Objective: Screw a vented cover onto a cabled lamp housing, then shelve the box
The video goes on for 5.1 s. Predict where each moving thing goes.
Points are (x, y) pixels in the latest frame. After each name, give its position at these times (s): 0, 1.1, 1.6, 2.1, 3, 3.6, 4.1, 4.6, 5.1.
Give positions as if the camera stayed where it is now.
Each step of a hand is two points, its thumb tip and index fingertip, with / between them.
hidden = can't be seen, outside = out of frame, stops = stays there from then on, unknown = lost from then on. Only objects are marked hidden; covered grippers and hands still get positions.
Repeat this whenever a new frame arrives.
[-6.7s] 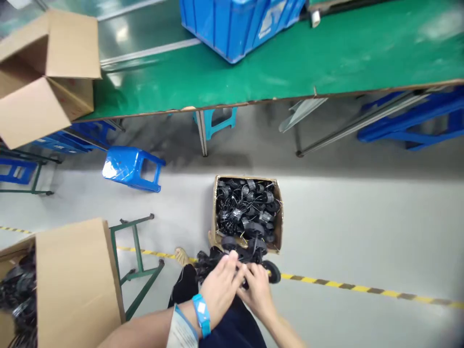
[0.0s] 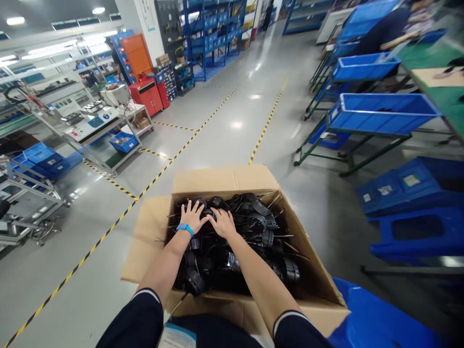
large cardboard box with open flaps: (232, 246) (232, 246) (232, 246) (232, 246) (232, 246) (232, 246) (232, 246) (232, 246) (216, 241)
left hand: (209, 221)/(205, 208) (217, 290)/(231, 268) (225, 324)/(238, 305) outside outside unknown
right hand: (208, 220)/(212, 211) (240, 339)/(244, 338) unknown

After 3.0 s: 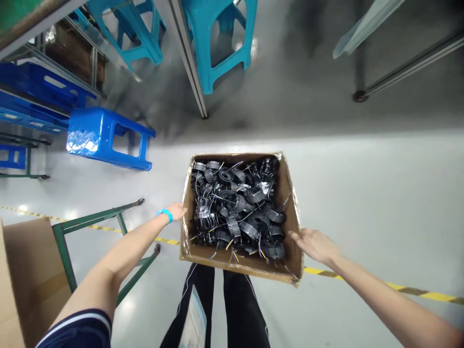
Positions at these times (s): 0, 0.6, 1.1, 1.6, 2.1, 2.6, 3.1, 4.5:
large cardboard box with open flaps: (25, 285) (25, 285) (25, 285) (25, 285) (71, 269) (55, 254) (24, 246) outside
small worn cardboard box of black parts: (241, 215) (213, 210) (197, 195) (82, 281) hidden hidden hidden hidden
right hand: (287, 232)/(298, 235) (258, 215)/(270, 216) (239, 224)/(246, 224) outside/(86, 295) outside unknown

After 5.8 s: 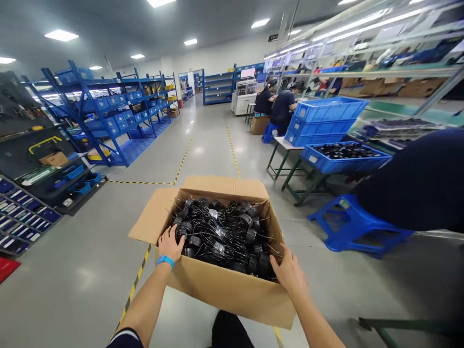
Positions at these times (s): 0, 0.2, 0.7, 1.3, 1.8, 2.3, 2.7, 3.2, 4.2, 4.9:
large cardboard box with open flaps: (221, 246) (220, 210) (218, 164) (220, 139) (221, 127) (223, 118) (222, 113) (221, 109) (219, 101) (217, 99)
left hand: (181, 237)/(175, 226) (188, 206)/(183, 199) (197, 162)/(192, 159) (205, 137)/(202, 136) (209, 126)/(206, 125) (212, 117)/(210, 117) (214, 112)/(212, 112) (215, 108)/(213, 108) (213, 100)/(211, 102) (212, 99)/(210, 100)
right hand: (276, 255)/(283, 246) (262, 213)/(272, 207) (243, 162)/(249, 160) (238, 136)/(242, 137) (235, 125)/(238, 126) unknown

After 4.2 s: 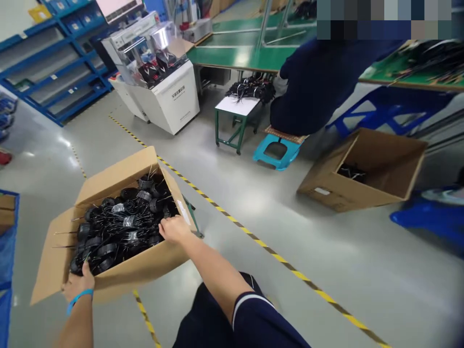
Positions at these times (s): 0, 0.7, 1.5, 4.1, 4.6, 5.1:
large cardboard box with open flaps: (123, 230) (90, 170) (64, 149) (5, 135) outside outside
left hand: (86, 260)/(73, 271) (63, 189)/(59, 197) (38, 167)/(28, 174) outside unknown
right hand: (160, 230)/(166, 223) (112, 162)/(118, 161) (78, 143)/(82, 145) (13, 130)/(20, 128) outside outside

